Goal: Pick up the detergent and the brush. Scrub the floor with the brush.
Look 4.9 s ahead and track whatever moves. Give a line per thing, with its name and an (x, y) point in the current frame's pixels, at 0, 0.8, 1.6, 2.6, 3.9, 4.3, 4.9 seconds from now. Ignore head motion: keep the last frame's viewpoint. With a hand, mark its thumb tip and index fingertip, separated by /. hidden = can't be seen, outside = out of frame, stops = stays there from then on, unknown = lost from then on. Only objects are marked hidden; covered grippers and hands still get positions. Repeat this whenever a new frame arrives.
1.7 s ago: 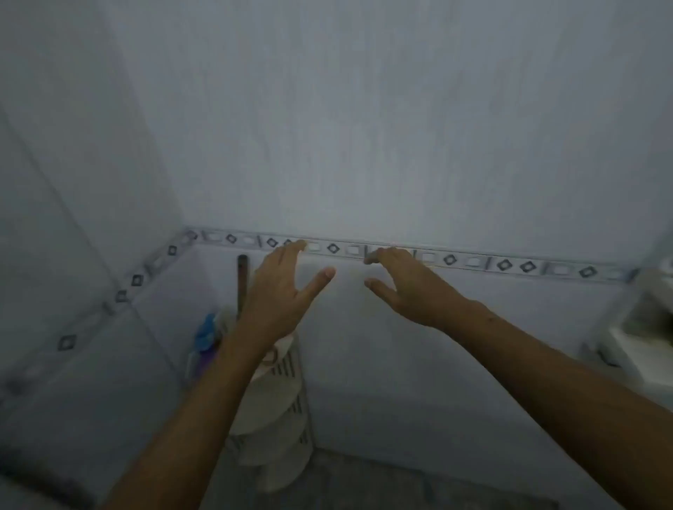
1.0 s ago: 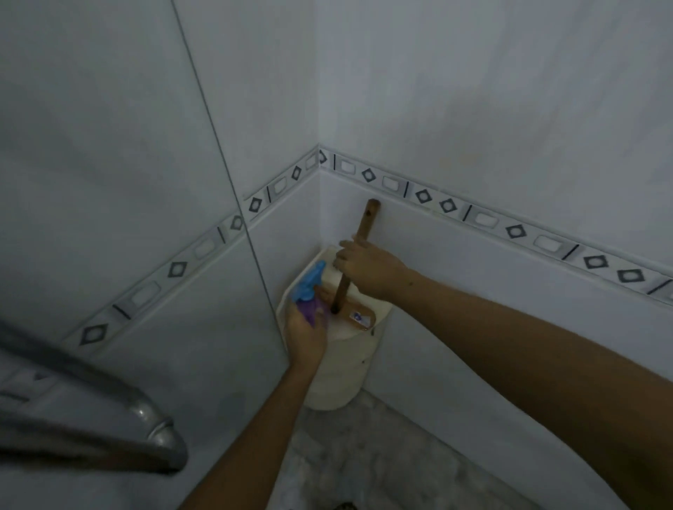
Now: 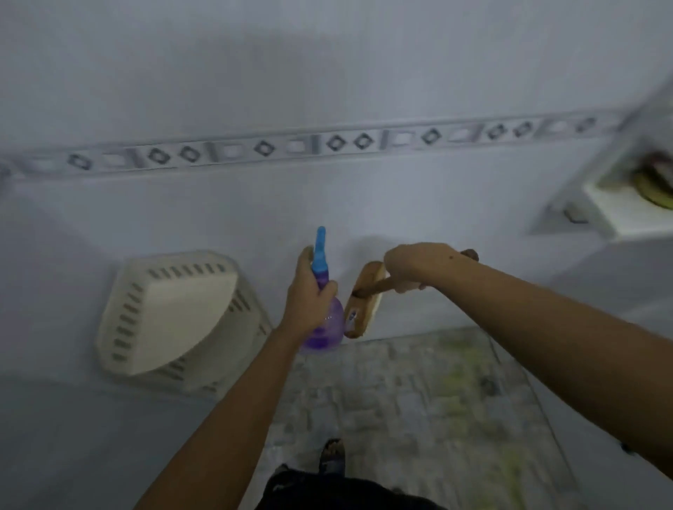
purple spray bottle with blue nozzle: (327, 321) (445, 390) (414, 371) (413, 359) stops
wooden scrub brush with handle: (370, 291) (530, 412) (449, 380) (457, 355) (466, 362) (458, 354) (456, 351)
left hand: (332, 283)/(317, 254) (474, 362)/(460, 368) (440, 356)/(429, 359) (433, 340)/(424, 345) stops
right hand: (389, 285)/(406, 281) (527, 432)/(524, 446) (445, 393)/(444, 399) (457, 365)/(456, 371) (467, 370)/(467, 379) (460, 363)/(460, 369) (461, 360)/(462, 368)

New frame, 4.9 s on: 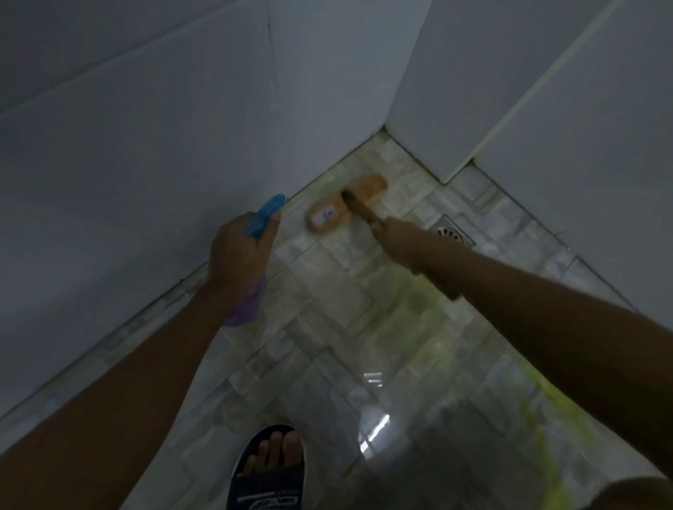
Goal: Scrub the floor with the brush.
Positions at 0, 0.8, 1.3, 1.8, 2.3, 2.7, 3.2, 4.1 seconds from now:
purple spray bottle with blue nozzle: (248, 303) (245, 301) (239, 316) (161, 410) (179, 428) (235, 379) (293, 304) (278, 283)
wooden scrub brush with handle: (353, 205) (397, 197) (350, 244) (293, 258) (279, 241) (400, 223) (405, 220) (390, 205)
left hand: (275, 214)/(262, 242) (277, 217)/(270, 239) (264, 231)/(256, 255) (178, 308)/(176, 335) (194, 323)/(186, 348) (252, 278)/(249, 308) (341, 215)/(316, 248) (313, 193)/(297, 216)
right hand: (375, 220)/(384, 237) (410, 214)/(417, 233) (369, 270)/(379, 282) (306, 285)/(319, 294) (299, 267)/(307, 273) (404, 244)/(410, 265) (416, 242)/(419, 256) (409, 224)/(421, 238)

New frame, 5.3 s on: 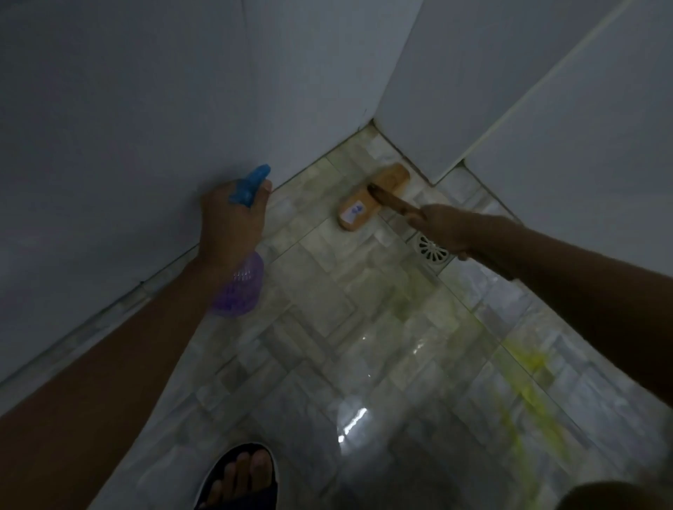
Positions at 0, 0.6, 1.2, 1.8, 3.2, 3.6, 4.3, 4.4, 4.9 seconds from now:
purple spray bottle with blue nozzle: (241, 284) (219, 339) (202, 387) (151, 385) (299, 381) (302, 372) (337, 367) (338, 366) (310, 321)
wooden scrub brush with handle: (380, 197) (318, 231) (280, 259) (328, 284) (411, 285) (468, 321) (468, 339) (467, 341) (472, 286)
left hand: (265, 179)/(259, 207) (260, 238)/(243, 261) (239, 278)/(225, 301) (277, 323)/(244, 342) (357, 291)/(344, 303) (368, 285)/(347, 308) (426, 311)/(387, 321) (422, 307)/(391, 315) (369, 234)/(345, 254)
right hand: (405, 215)/(419, 227) (340, 261)/(349, 270) (300, 287)/(312, 294) (334, 308)/(333, 334) (408, 304)/(397, 313) (462, 333)/(443, 354) (468, 353)/(449, 374) (463, 358)/(446, 377) (469, 304)/(449, 315)

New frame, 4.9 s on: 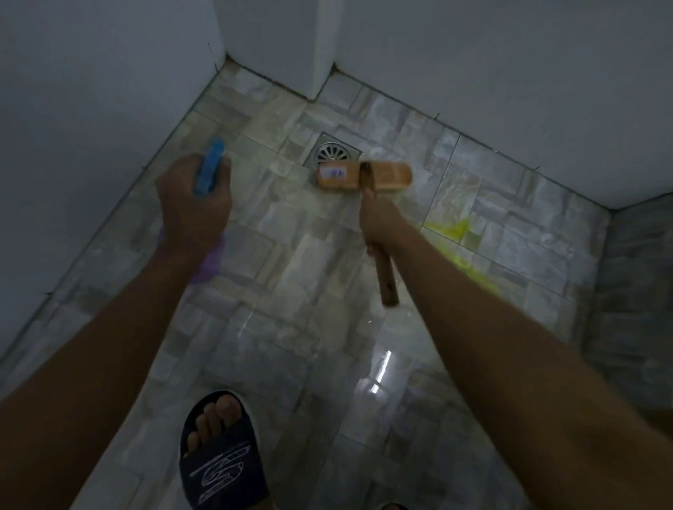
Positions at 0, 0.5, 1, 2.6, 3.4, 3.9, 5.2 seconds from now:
purple spray bottle with blue nozzle: (207, 261) (202, 257) (203, 247) (165, 263) (129, 271) (136, 272) (65, 409)
wooden scrub brush with handle: (366, 179) (346, 211) (319, 151) (257, 144) (241, 159) (199, 127) (163, 188)
left hand: (225, 156)/(214, 186) (209, 157)/(203, 182) (202, 150)/(196, 171) (168, 167)/(161, 186) (119, 162)/(117, 192) (123, 165)/(123, 194) (101, 290)/(79, 323)
right hand: (368, 196)/(359, 214) (350, 229)/(348, 253) (329, 166)/(331, 189) (271, 164)/(275, 171) (260, 166)/(270, 193) (213, 127)/(237, 147) (179, 202)/(204, 218)

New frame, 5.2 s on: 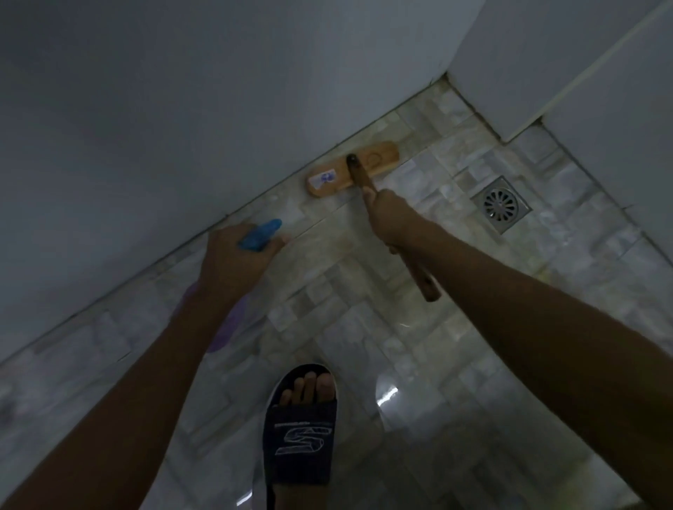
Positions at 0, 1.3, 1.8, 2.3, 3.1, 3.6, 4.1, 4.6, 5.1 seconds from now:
purple spray bottle with blue nozzle: (226, 321) (242, 304) (286, 250) (286, 247) (285, 247) (292, 252) (411, 270) (488, 273) (505, 279)
wooden scrub brush with handle: (357, 171) (394, 210) (403, 223) (426, 155) (455, 179) (414, 269) (494, 285) (581, 365) (558, 393)
left hand: (287, 237)/(261, 256) (294, 216)/(267, 235) (344, 168)/(315, 181) (319, 159)/(310, 171) (334, 161)/(321, 171) (332, 166)/(313, 191) (491, 226)/(462, 234) (586, 284)/(544, 272) (601, 322)/(574, 307)
right hand: (367, 189)/(371, 209) (401, 227)/(405, 255) (414, 237)/(419, 265) (437, 182)/(439, 192) (464, 196)/(462, 225) (423, 300)/(423, 321) (491, 301)/(470, 320) (569, 381)/(538, 387) (546, 402)/(523, 406)

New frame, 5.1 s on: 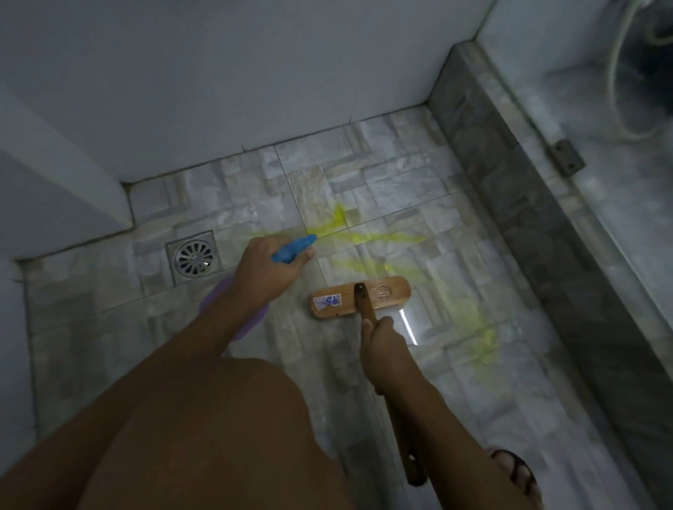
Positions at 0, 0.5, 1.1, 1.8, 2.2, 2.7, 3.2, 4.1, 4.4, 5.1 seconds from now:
purple spray bottle with blue nozzle: (244, 318) (247, 278) (245, 273) (248, 271) (242, 270) (207, 323) (203, 305) (179, 296) (195, 297) (125, 397)
wooden scrub brush with handle: (363, 300) (341, 232) (366, 197) (339, 161) (378, 203) (368, 200) (349, 233) (339, 218) (276, 173) (224, 249)
left hand: (310, 249)/(293, 260) (258, 189)/(250, 217) (256, 185)/(250, 209) (263, 190)/(256, 209) (252, 186)/(246, 202) (262, 249)/(241, 268) (223, 217)/(210, 241) (155, 207)/(157, 223) (200, 210)/(196, 227) (166, 303)/(150, 327)
right hand: (365, 317)/(367, 332) (340, 243)/(342, 253) (365, 207)/(369, 227) (344, 179)/(346, 188) (384, 215)/(383, 235) (368, 208)/(375, 232) (352, 242)/(360, 260) (344, 230)/(352, 249) (283, 185)/(290, 193) (227, 265)/(243, 275)

